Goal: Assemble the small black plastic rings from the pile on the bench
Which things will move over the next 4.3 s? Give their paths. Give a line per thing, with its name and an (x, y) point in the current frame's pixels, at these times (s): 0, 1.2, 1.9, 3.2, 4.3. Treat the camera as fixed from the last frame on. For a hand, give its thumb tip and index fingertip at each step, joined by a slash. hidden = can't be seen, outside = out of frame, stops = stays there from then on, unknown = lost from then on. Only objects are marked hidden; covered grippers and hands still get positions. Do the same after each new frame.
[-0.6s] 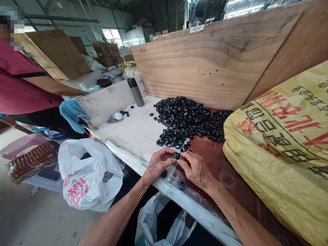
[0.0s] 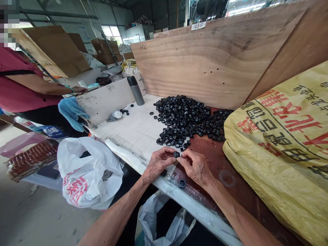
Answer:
black plastic ring assembly: (176, 154) (179, 178) stops
small black plastic ring: hidden (187, 158) (182, 156) (183, 154) (181, 152)
left hand: (177, 159)/(175, 153) (185, 168)/(181, 173) (182, 160)/(186, 153) (183, 157)/(181, 152) (182, 157)/(181, 151)
right hand: (181, 158)/(182, 161) (198, 147)/(199, 154) (193, 154)/(188, 149) (187, 153)/(183, 152) (184, 154)/(182, 153)

